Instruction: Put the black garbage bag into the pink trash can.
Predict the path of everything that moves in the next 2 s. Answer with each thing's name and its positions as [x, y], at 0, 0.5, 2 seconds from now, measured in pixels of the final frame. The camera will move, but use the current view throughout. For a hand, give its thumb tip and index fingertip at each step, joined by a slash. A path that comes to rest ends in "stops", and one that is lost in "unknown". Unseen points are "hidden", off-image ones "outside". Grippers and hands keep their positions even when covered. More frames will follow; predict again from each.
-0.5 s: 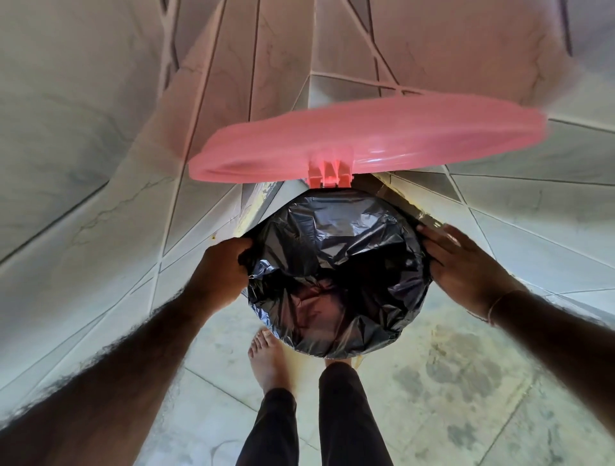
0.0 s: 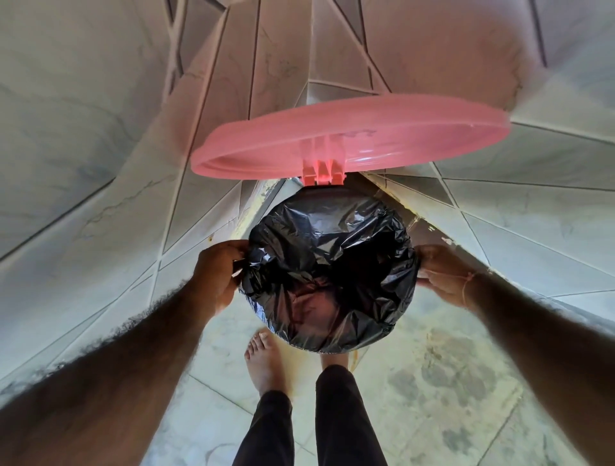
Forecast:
black garbage bag: [329, 268] [329, 280] [329, 280]
pink trash can lid: [348, 136] [348, 136] [345, 205]
left hand: [247, 258]/[258, 247] [232, 241]/[239, 254] [204, 220]/[221, 214]
right hand: [404, 271]/[394, 267] [441, 253]/[436, 251] [516, 166]/[467, 177]

